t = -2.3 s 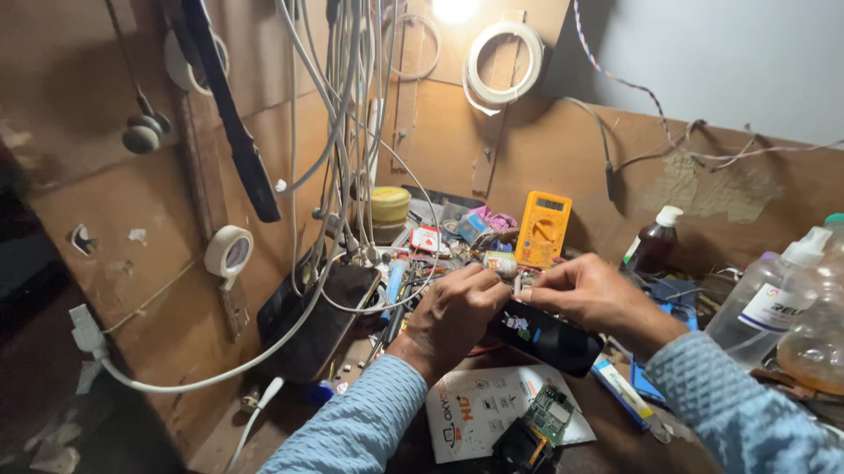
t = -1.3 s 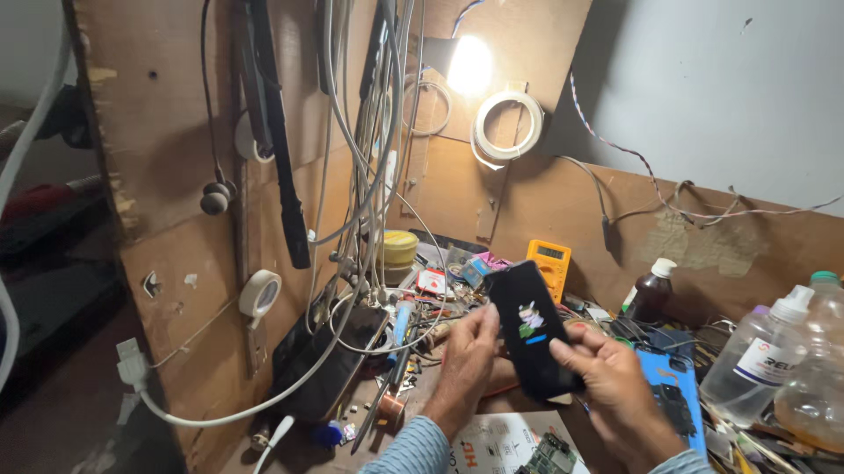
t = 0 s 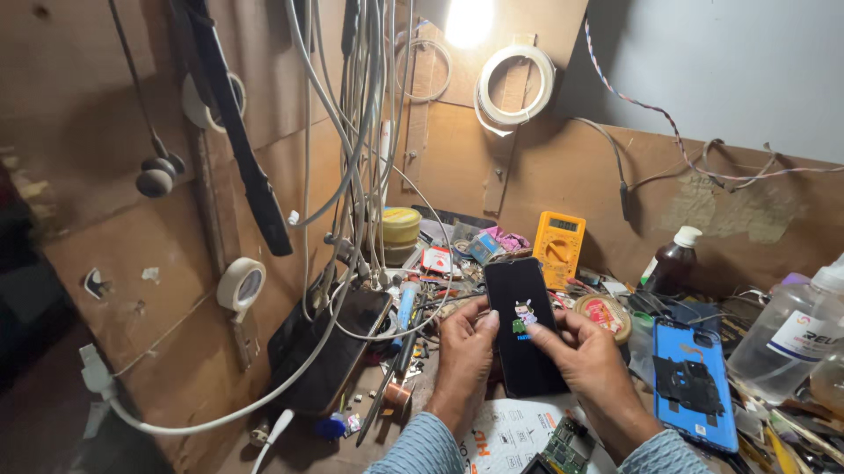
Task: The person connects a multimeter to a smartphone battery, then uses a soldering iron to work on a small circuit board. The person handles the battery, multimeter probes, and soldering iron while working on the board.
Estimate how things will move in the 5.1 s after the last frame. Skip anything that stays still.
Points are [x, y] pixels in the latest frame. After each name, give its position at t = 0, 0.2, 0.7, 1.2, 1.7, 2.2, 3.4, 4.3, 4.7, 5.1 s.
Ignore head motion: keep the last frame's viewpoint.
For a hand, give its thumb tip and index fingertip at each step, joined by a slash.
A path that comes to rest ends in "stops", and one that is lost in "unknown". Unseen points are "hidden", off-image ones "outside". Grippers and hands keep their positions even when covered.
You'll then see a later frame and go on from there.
left hand: [498, 311]/[509, 296] [499, 313]/[511, 297] [500, 313]/[512, 295] [503, 313]/[514, 295] [503, 313]/[513, 296] [503, 312]/[515, 293] [501, 314]/[513, 296] [492, 305]/[505, 289] [548, 312]/[510, 279] [505, 298]/[522, 292]
right hand: [534, 328]/[528, 319] [535, 325]/[527, 319] [534, 327]/[524, 325] [542, 321]/[526, 324] [563, 315]/[527, 318] [577, 312]/[545, 328] [536, 342]/[533, 336] [544, 338]/[536, 335] [553, 339]/[562, 325] [525, 344]/[528, 326]

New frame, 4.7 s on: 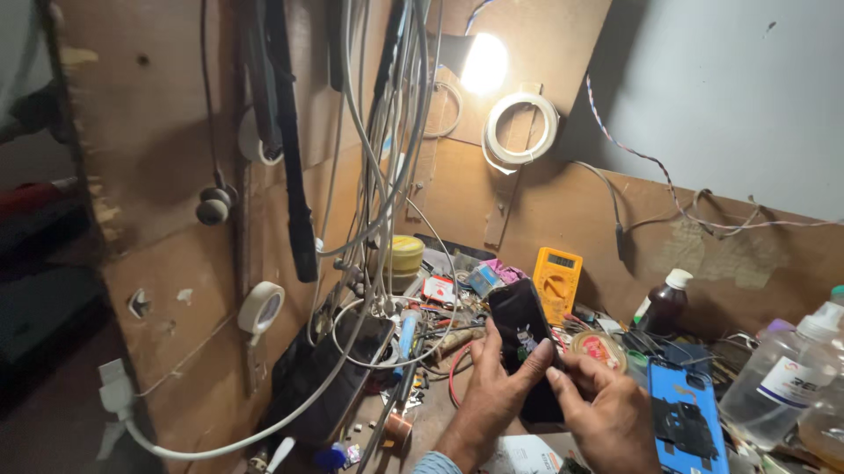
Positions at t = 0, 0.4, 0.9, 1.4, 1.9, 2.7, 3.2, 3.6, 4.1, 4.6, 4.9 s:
black smartphone with exposed battery: [526, 346] [510, 361] [514, 370] [514, 371] [516, 374] [520, 380] [511, 371] [534, 356] [632, 369] [693, 415] [692, 419]
left hand: [549, 345]/[511, 311] [506, 329]/[523, 323] [479, 331]/[525, 335] [486, 329]/[544, 351] [487, 332]/[543, 355] [496, 337]/[548, 357] [472, 320]/[524, 323] [468, 317]/[541, 328] [461, 321]/[503, 331] [464, 324]/[500, 334] [470, 324]/[503, 337]
right hand: [551, 373]/[560, 358] [525, 376]/[528, 359] [548, 335]/[535, 334] [546, 335]/[535, 337] [541, 338]/[532, 338] [547, 337]/[539, 346] [536, 357]/[551, 348] [508, 382]/[552, 353] [612, 391]/[678, 380] [668, 421]/[741, 417] [669, 431]/[742, 425]

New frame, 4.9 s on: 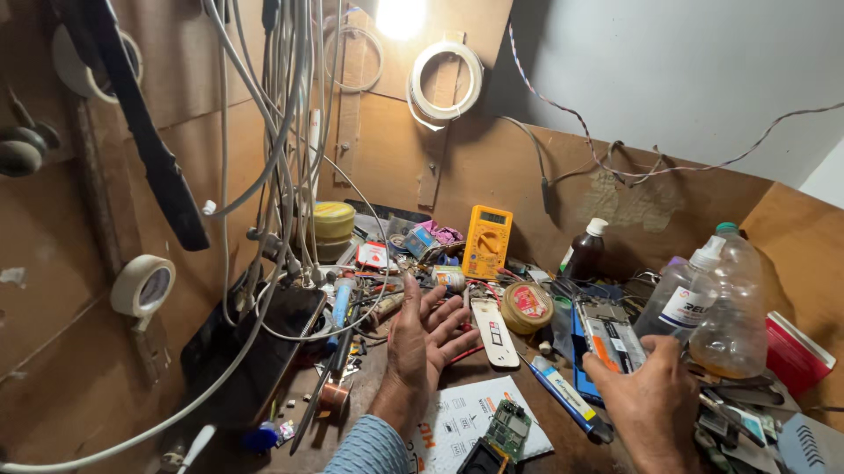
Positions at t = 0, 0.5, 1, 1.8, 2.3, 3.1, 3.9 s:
black smartphone with exposed battery: [611, 340] [602, 342] [592, 345] [588, 345] [600, 371] stops
white phone back cover: [494, 332] [494, 332] [494, 332] [494, 332] [494, 332] [500, 330] [612, 337]
left hand: [406, 280]/[442, 291] [408, 279]/[441, 290] [409, 280]/[443, 290] [410, 283]/[442, 293] [416, 281]/[447, 293] [412, 282]/[441, 293] [427, 289]/[447, 299]
right hand: [592, 357]/[651, 343] [582, 356]/[639, 343] [568, 360]/[623, 350] [562, 339]/[586, 329] [531, 346]/[540, 350] [488, 355]/[515, 368] [596, 354]/[642, 368]

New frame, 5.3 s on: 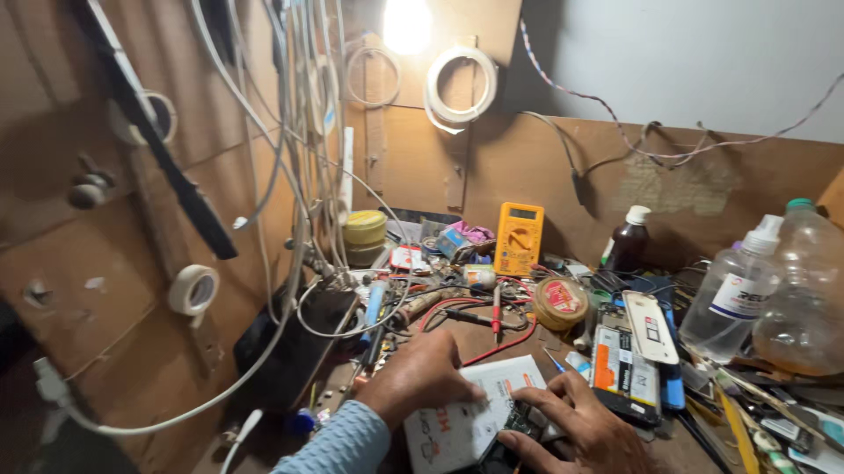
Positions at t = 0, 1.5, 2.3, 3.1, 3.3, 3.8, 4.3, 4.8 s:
white printed screen protector packet: [475, 411] [456, 308] [436, 284] [432, 286] [424, 288] stops
small phone circuit board with display: [517, 432] [503, 404] [503, 404] [503, 404] [503, 404] [502, 386] [493, 379] [456, 373]
left hand: [478, 401]/[449, 375] [515, 421]/[502, 384] [441, 329]/[446, 310] [439, 333]/[442, 319] [458, 364]/[452, 353] [489, 414]/[479, 362] [488, 412]/[475, 363] [462, 362]/[460, 362]
right hand: [508, 442]/[515, 393] [558, 400]/[549, 375] [547, 399]/[547, 379] [548, 400]/[551, 382] [551, 402]/[550, 384] [731, 404]/[742, 401] [754, 418]/[781, 420] [555, 407]/[563, 393]

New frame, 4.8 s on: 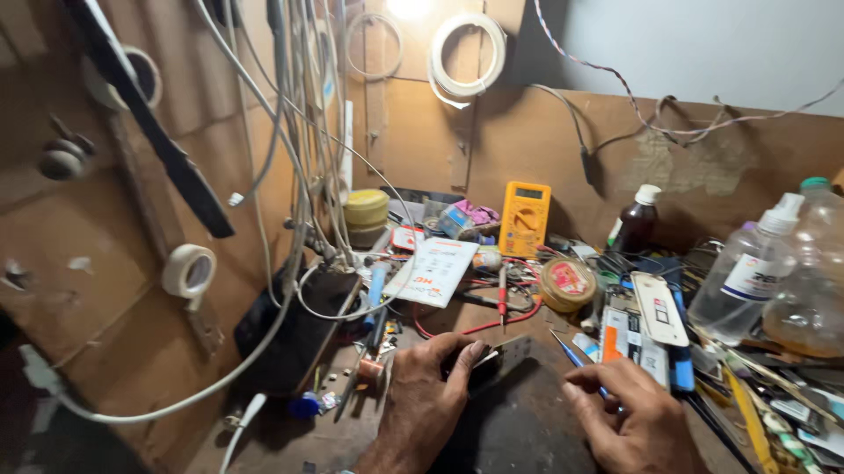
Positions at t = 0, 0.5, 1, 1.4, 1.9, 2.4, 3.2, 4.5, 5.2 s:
small phone circuit board with display: [491, 363] [484, 359] [473, 351] [483, 352] [478, 353] [477, 354] [500, 360] [488, 345] [481, 354]
left hand: [477, 347]/[474, 347] [462, 339]/[462, 343] [461, 344]/[461, 345] [459, 344]/[459, 342] [459, 346]/[461, 342] [462, 342]/[460, 347] [476, 347]/[468, 352] [480, 321]/[475, 325] [477, 338]/[473, 329]
right hand: [568, 391]/[577, 377] [486, 393]/[501, 352] [480, 384]/[489, 352] [531, 341]/[527, 337] [525, 347]/[520, 333] [521, 349]/[521, 339] [539, 352]/[532, 343] [524, 366]/[515, 347] [538, 356]/[527, 343]

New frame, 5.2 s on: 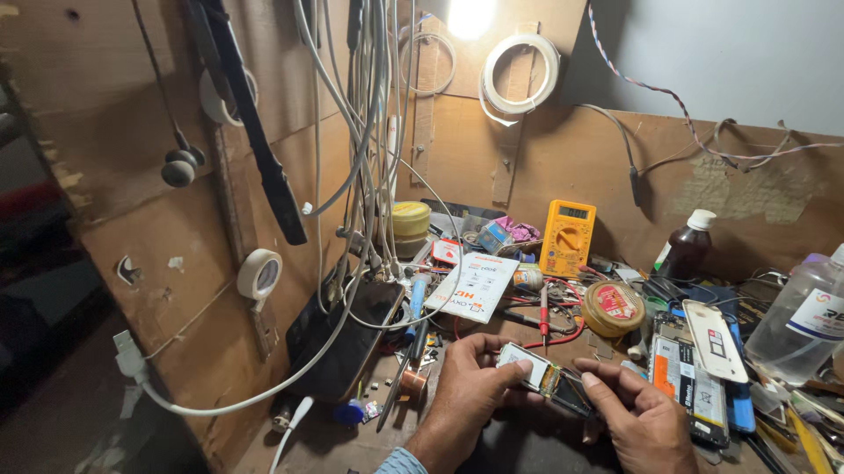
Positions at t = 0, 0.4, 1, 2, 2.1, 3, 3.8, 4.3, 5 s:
small phone circuit board with display: [546, 379] [548, 381] [549, 365] [543, 357] [542, 358] [546, 362] [532, 372] [539, 377] [537, 379]
left hand: [527, 359]/[521, 350] [519, 363]/[520, 352] [535, 355]/[522, 341] [528, 345]/[529, 340] [529, 345]/[530, 341] [527, 347]/[531, 345] [530, 384]/[518, 344] [530, 392]/[522, 345] [525, 392]/[519, 356]
right hand: [586, 383]/[574, 368] [591, 380]/[579, 365] [590, 361]/[589, 338] [574, 354]/[578, 329] [570, 354]/[577, 330] [562, 353]/[570, 338] [577, 356]/[582, 353] outside outside

